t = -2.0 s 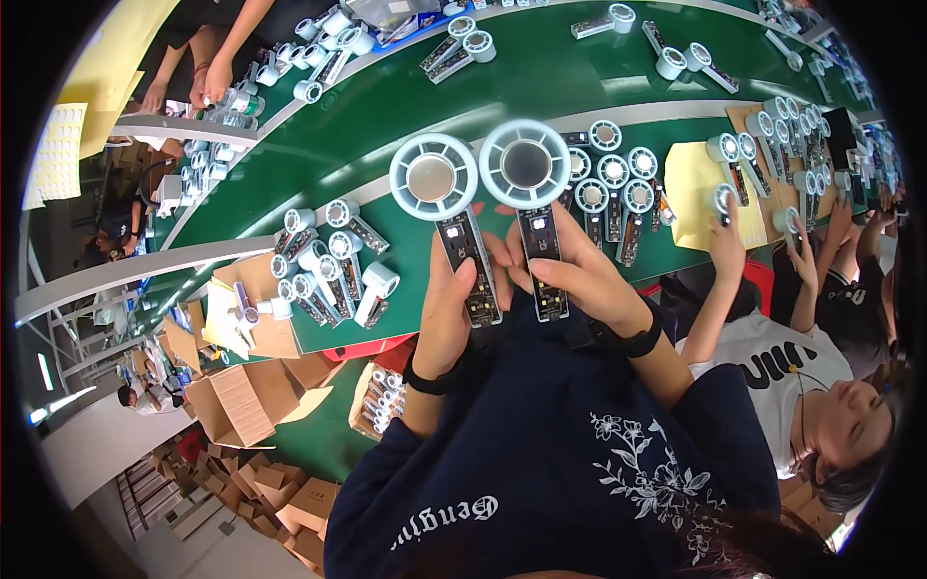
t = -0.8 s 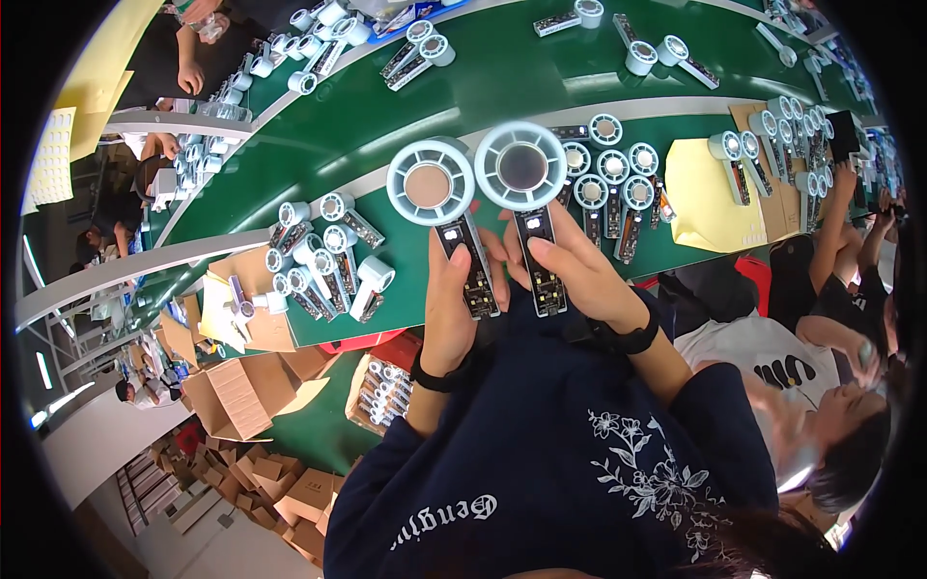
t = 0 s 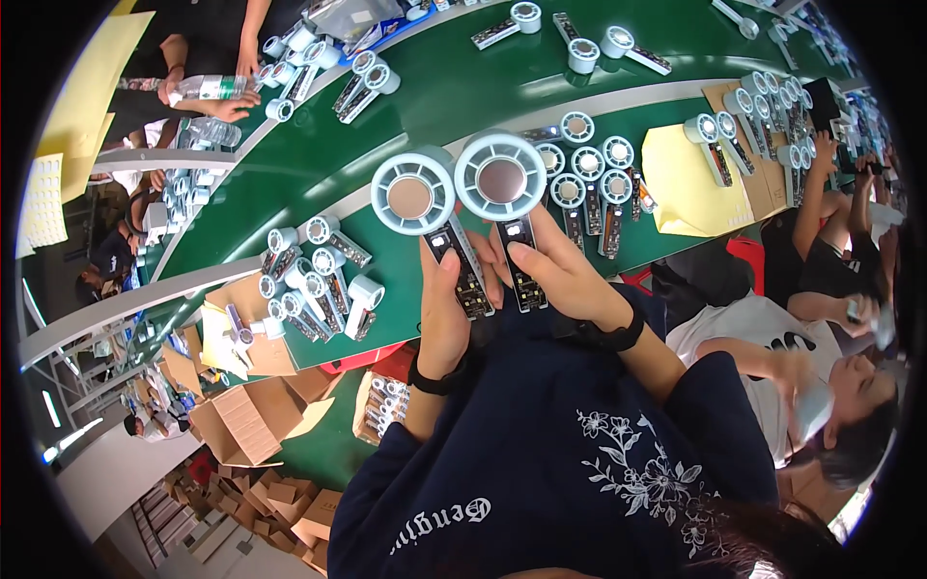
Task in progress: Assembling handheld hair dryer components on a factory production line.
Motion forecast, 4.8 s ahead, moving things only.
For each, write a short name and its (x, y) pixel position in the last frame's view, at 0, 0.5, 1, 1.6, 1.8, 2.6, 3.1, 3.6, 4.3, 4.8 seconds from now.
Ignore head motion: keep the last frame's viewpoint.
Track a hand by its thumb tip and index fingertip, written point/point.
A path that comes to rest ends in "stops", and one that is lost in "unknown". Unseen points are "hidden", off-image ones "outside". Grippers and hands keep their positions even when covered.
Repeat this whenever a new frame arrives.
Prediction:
light blue handheld dryer body: (427, 224) (545, 159) (663, 151) (670, 152) stops
light blue handheld dryer body: (508, 210) (641, 175) (697, 166) (695, 156) stops
light blue handheld dryer body: (513, 23) (513, 23) (513, 23) (513, 23) (454, 11) (433, 114) (441, 165) (448, 211) (437, 216) (433, 208)
light blue handheld dryer body: (630, 48) (630, 48) (630, 48) (630, 48) (553, 31) (519, 61) (545, 144) (563, 202) (528, 202) (517, 193)
left hand: (444, 245)/(482, 250) (568, 182)/(583, 185) (669, 180)/(660, 190) (442, 67)/(431, 51) (447, 76)/(437, 62) (442, 182)/(456, 173) (441, 234)/(470, 217) (459, 263)/(472, 225) (454, 270)/(469, 225) (457, 260)/(455, 219)
right hand: (513, 249)/(490, 200) (625, 206)/(619, 153) (679, 185)/(678, 193) (604, 75)/(611, 54) (583, 84)/(589, 68) (566, 161)/(553, 128) (564, 236)/(547, 185) (573, 265)/(564, 199) (552, 260)/(542, 194) (547, 253)/(531, 195)

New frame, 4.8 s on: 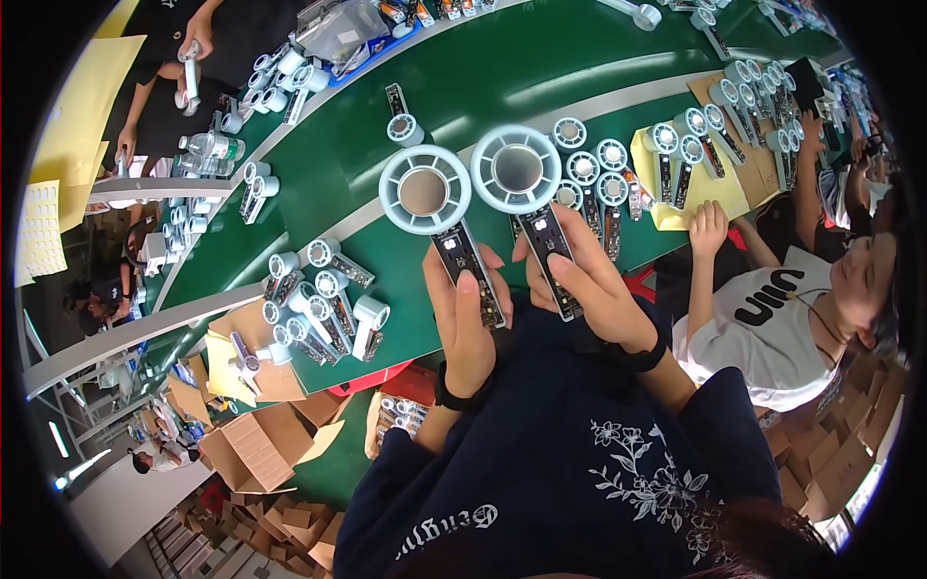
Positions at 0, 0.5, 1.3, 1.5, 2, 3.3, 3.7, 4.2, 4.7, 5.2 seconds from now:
light blue handheld dryer body: (439, 224) (434, 233) (438, 243) (442, 240) (487, 217) (623, 161) (647, 185) stops
light blue handheld dryer body: (529, 204) (521, 212) (533, 223) (538, 224) (574, 212) (649, 159) (666, 181) (675, 213) (672, 195) (672, 195)
light blue handheld dryer body: (403, 120) (403, 120) (403, 120) (403, 120) (403, 120) (403, 120) (403, 120) (336, 132) (611, 123) (633, 131)
left hand: (464, 274)/(458, 234) (458, 282)/(460, 238) (454, 276)/(459, 244) (462, 276)/(462, 238) (509, 257)/(487, 206) (647, 173)/(651, 193) (358, 152)/(337, 144) (334, 171)/(322, 171) (554, 157)/(595, 138) (573, 119)/(619, 107)
right hand: (553, 260)/(532, 204) (548, 264)/(530, 205) (548, 262)/(530, 210) (550, 260)/(536, 202) (575, 253)/(573, 195) (645, 179)/(645, 178) (647, 187)/(644, 177) (659, 215)/(667, 210) (643, 177)/(643, 147) (594, 192)/(597, 176)

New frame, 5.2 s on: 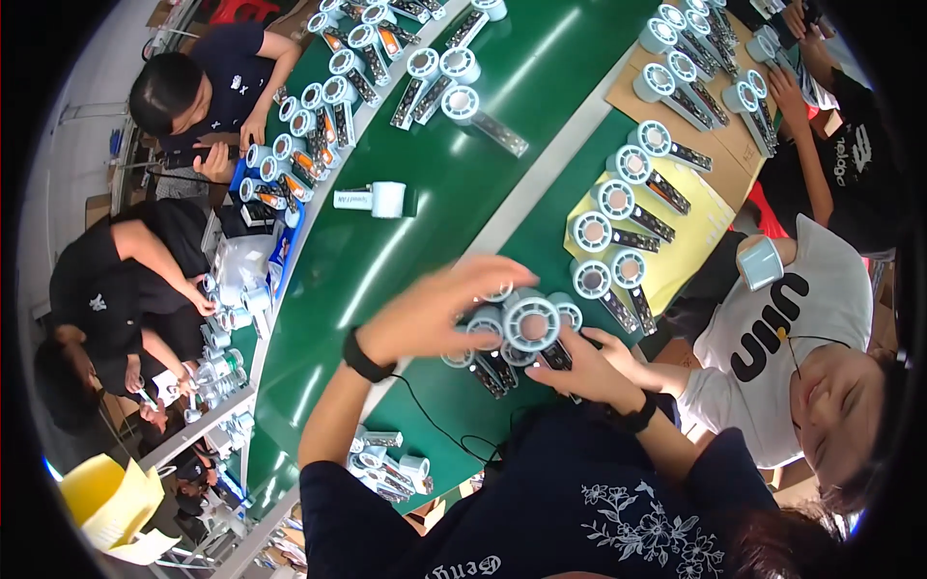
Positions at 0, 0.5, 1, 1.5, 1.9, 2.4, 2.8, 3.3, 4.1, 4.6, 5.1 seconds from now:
light blue handheld dryer body: (536, 330) (496, 356) (500, 476) (508, 510) (456, 540) (460, 532) (464, 520) stops
light blue handheld dryer body: (375, 200) (368, 223) (368, 341) (413, 446) (413, 513) (421, 527) stops
left hand: (474, 317)/(514, 283) (350, 236)/(349, 213) (361, 351)/(381, 340) (426, 448)/(441, 425) (425, 508)/(444, 485) (446, 527)/(466, 490) (449, 521)/(468, 490) (450, 517)/(463, 485) (455, 524)/(468, 484) stops
right hand: (530, 372)/(533, 331) (500, 406)/(499, 363) (509, 475)/(503, 434) (518, 497)/(508, 468) (495, 516)/(478, 486) (494, 517)/(472, 486) (494, 518)/(472, 478) (486, 528)/(462, 480) (493, 540)/(467, 488) (497, 521)/(469, 478) (496, 521)/(463, 483)

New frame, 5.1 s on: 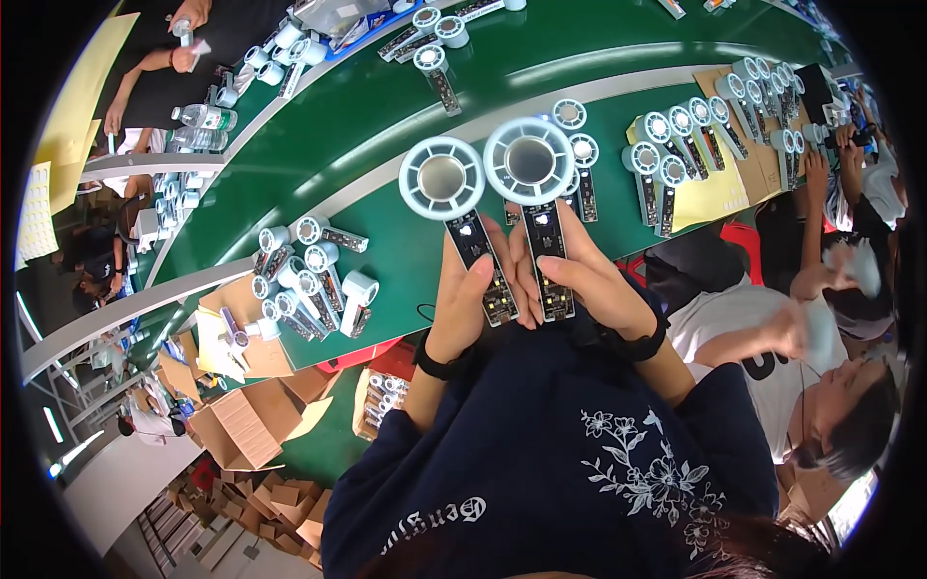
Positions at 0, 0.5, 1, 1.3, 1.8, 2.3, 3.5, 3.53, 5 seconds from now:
light blue handheld dryer body: (536, 200) (532, 205) (521, 206) (534, 201) (544, 198) (550, 206) (634, 191) (637, 193) (709, 174)
light blue handheld dryer body: (455, 214) (450, 216) (447, 216) (463, 211) (466, 205) (472, 216) (623, 176) (628, 177) (647, 160)
left hand: (480, 254)/(499, 224) (477, 259)/(499, 227) (482, 261)/(490, 238) (485, 251)/(497, 227) (495, 251)/(507, 223) (492, 258)/(508, 231) (600, 200)/(609, 210) (603, 202)/(612, 211) (483, 179)/(501, 176)
right hand: (545, 264)/(511, 210) (540, 272)/(514, 212) (530, 264)/(510, 210) (540, 259)/(520, 206) (550, 255)/(525, 200) (558, 255)/(523, 211) (636, 212)/(621, 199) (638, 211)/(624, 198) (672, 187)/(678, 195)

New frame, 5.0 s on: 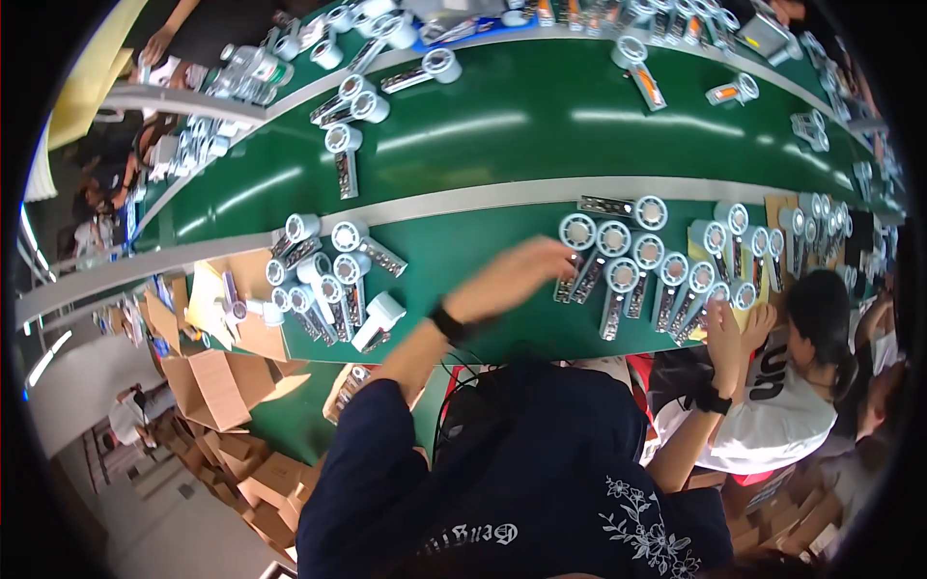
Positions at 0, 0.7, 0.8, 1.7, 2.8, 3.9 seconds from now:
light blue handheld dryer body: (343, 152) (327, 154) (322, 160) (421, 185) (578, 337) (574, 397)
light blue handheld dryer body: (430, 69) (430, 69) (430, 81) (512, 218) (663, 314) (629, 327)
left hand: (558, 264)/(573, 261) (352, 179)/(340, 173) (352, 177)/(342, 174) (432, 228)/(433, 226) (521, 336)/(547, 301) (540, 374)/(554, 312)
right hand: (710, 305)/(710, 311) (383, 93)/(400, 110) (401, 87)/(411, 87) (519, 235)/(517, 239) (635, 365)/(621, 309) (614, 381)/(615, 314)

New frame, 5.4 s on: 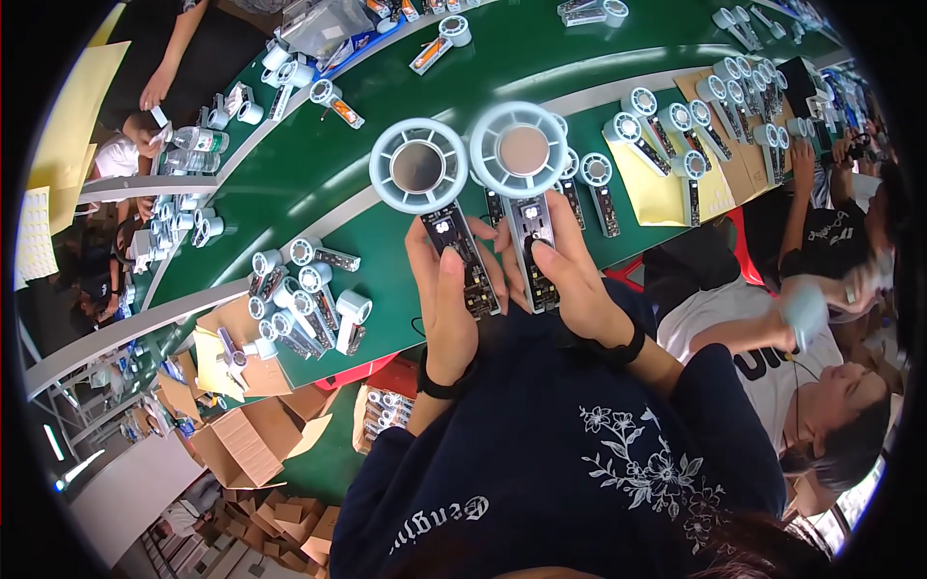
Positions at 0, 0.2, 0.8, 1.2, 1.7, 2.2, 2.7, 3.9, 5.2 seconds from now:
light blue handheld dryer body: (432, 203) (437, 200) (428, 213) (442, 206) (397, 156) (464, 138) (590, 133) (622, 154) (622, 154)
light blue handheld dryer body: (524, 188) (528, 190) (511, 200) (539, 201) (554, 122) (574, 135) (629, 154) (648, 150) (648, 150)
left hand: (445, 251)/(457, 214) (451, 250)/(462, 215) (442, 248)/(448, 216) (453, 249)/(454, 215) (422, 210)/(423, 163) (486, 187)/(491, 151) (589, 158)/(593, 156) (444, 164)/(420, 142) (471, 266)/(472, 293)
right hand: (539, 247)/(519, 188) (539, 249)/(521, 191) (527, 242)/(514, 205) (540, 253)/(555, 196) (560, 193)/(558, 130) (585, 192)/(585, 138) (634, 181)/(634, 160) (645, 215)/(657, 232) outside

